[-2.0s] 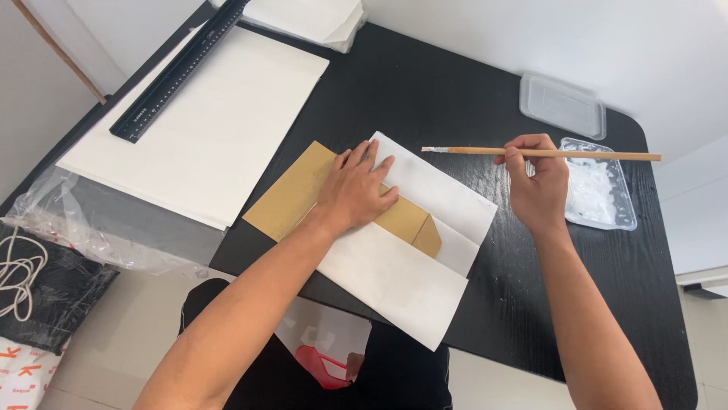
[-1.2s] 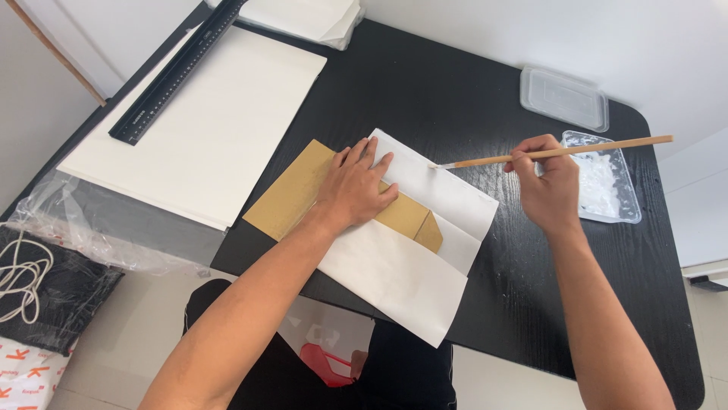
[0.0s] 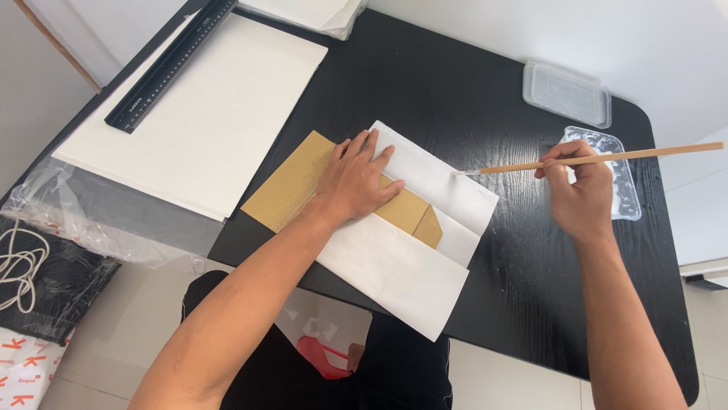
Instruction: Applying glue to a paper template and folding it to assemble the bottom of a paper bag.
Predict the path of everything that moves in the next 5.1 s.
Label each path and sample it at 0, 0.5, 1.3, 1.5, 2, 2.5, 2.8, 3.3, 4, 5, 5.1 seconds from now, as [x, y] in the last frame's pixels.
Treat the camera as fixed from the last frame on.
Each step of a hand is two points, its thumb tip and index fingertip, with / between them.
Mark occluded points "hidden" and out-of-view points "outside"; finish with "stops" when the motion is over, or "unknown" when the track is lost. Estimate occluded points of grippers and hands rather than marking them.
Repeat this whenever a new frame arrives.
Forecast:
long wooden glue brush: [589, 159] [602, 161] [695, 170] [696, 161] [610, 175] [586, 176] [609, 172] [570, 169] [590, 167] [596, 171] [603, 171]
right hand: [551, 160]/[544, 163] [576, 165]/[567, 161] [666, 163]/[663, 164] [696, 152]/[690, 157] [570, 162]/[563, 173] [548, 166]/[544, 174] [569, 158]/[560, 168] [535, 166]/[527, 163] [554, 170]/[543, 166] [561, 175]/[551, 176] [569, 174]/[559, 175]

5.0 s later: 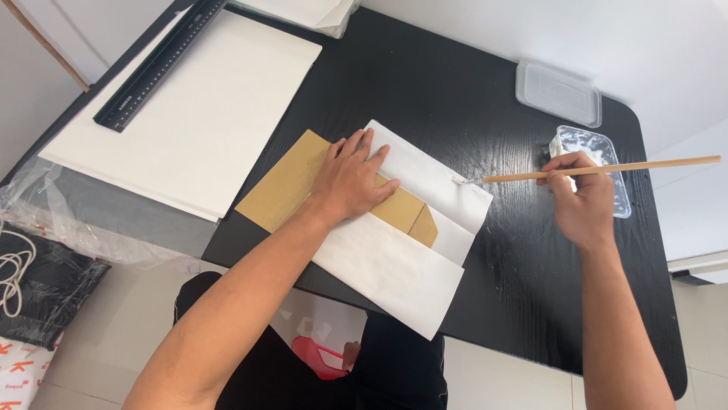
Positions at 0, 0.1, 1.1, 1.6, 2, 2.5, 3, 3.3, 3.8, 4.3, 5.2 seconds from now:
long wooden glue brush: [588, 170] [595, 170] [614, 177] [667, 179] [656, 181] [607, 200] [604, 204] [607, 207] [612, 191] [596, 189] [591, 177]
right hand: [554, 174]/[544, 174] [561, 173]/[552, 173] [588, 181]/[576, 178] [649, 176]/[645, 176] [678, 176]/[675, 181] [586, 186]/[577, 191] [571, 189]/[564, 194] [579, 194]/[569, 200] [573, 179]/[567, 180] [562, 181]/[559, 184] [553, 175]/[550, 178]

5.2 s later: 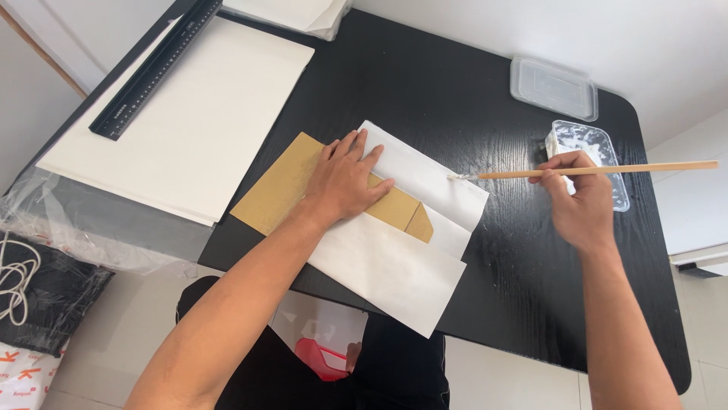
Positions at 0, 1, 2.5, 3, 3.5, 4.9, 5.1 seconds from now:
long wooden glue brush: [585, 171] [571, 170] [607, 191] [628, 191] [596, 187] [600, 187] [589, 189]
left hand: [391, 179]/[379, 146] [394, 181]/[379, 151] [392, 178]/[391, 182] stops
right hand: [547, 170]/[544, 173] [537, 167]/[531, 166] [570, 189]/[564, 190] [616, 192]/[610, 189] [562, 175]/[551, 180] [570, 176]/[556, 179] [559, 177]/[548, 177]

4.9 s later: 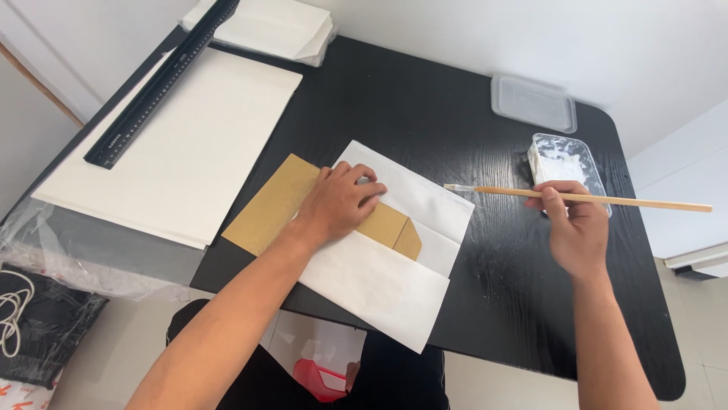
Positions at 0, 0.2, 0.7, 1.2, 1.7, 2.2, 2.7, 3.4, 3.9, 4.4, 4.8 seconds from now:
long wooden glue brush: [578, 197] [567, 200] [546, 201] [573, 213] [598, 223] [592, 217] [603, 211] [592, 203] [663, 204] [633, 225] [609, 231]
left hand: [374, 195]/[381, 194] [374, 196]/[381, 194] [378, 197]/[381, 191] [375, 197]/[382, 193] [376, 197]/[382, 192] [375, 197]/[382, 193] [376, 197]/[382, 192] [376, 197]/[383, 193] [382, 198]/[382, 192] stops
right hand: [549, 187]/[537, 190] [538, 189]/[529, 189] [511, 191]/[504, 190] [542, 204]/[534, 205] [569, 215]/[560, 216] [560, 207]/[550, 210] [580, 199]/[572, 201] [557, 192]/[551, 200] [672, 201]/[670, 204] [613, 223]/[633, 205] [607, 272]/[615, 249]

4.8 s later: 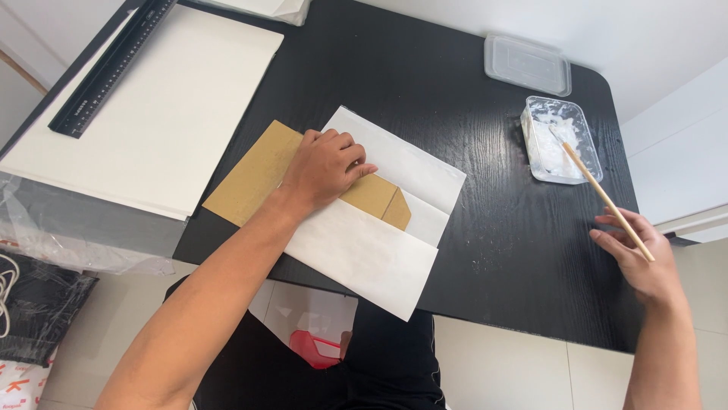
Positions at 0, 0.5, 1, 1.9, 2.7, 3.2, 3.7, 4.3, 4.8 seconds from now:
folded white paper sheet: [374, 214] [373, 213] [364, 211] [363, 205] [362, 198] [366, 202] [366, 200] [372, 196] [373, 188]
brown cardboard template: [304, 190] [301, 169] [301, 169] [301, 169] [301, 169] [301, 169] [301, 169] [313, 161] [315, 157]
left hand: [374, 166]/[357, 166] [312, 190]/[303, 197] [285, 255]/[284, 256] [288, 256]/[297, 245] [309, 258]/[307, 241] [340, 244]/[338, 224] [344, 245]/[344, 213] [370, 247]/[373, 222] [382, 251]/[377, 220]
right hand: [595, 236]/[604, 213] [644, 255]/[635, 241] [484, 225]/[460, 212] [432, 103]/[429, 95] [407, 112]/[402, 123] [388, 171]/[389, 167] [380, 190]/[382, 189] [405, 139]/[407, 140] [409, 123]/[412, 124]

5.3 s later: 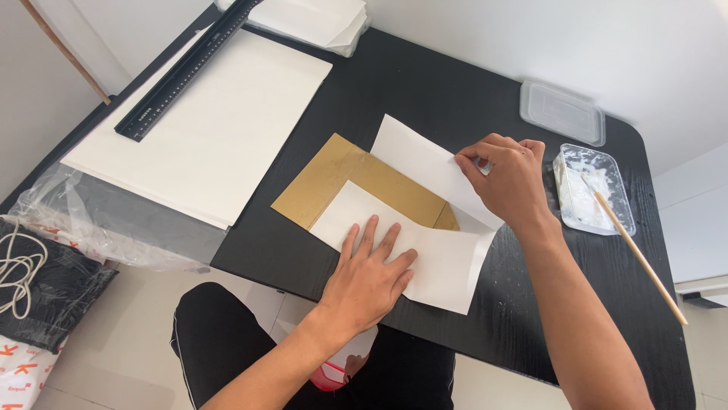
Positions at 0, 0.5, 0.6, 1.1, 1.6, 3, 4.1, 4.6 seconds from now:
brown cardboard template: [365, 183] [365, 181] [364, 182] [368, 182] [367, 186] [326, 181] stops
left hand: [413, 271]/[415, 254] [382, 254]/[399, 241] [382, 255]/[399, 242] [423, 282]/[421, 259] [443, 307]/[430, 261] [406, 272]/[408, 240] [392, 238]/[398, 223] [400, 232]/[393, 201]
right hand: [457, 158]/[459, 157] [457, 153]/[458, 153] [456, 151]/[458, 151] [460, 151]/[461, 149] [449, 156]/[451, 157] [422, 219]/[422, 221] [409, 246]/[401, 219] [404, 250]/[403, 219]

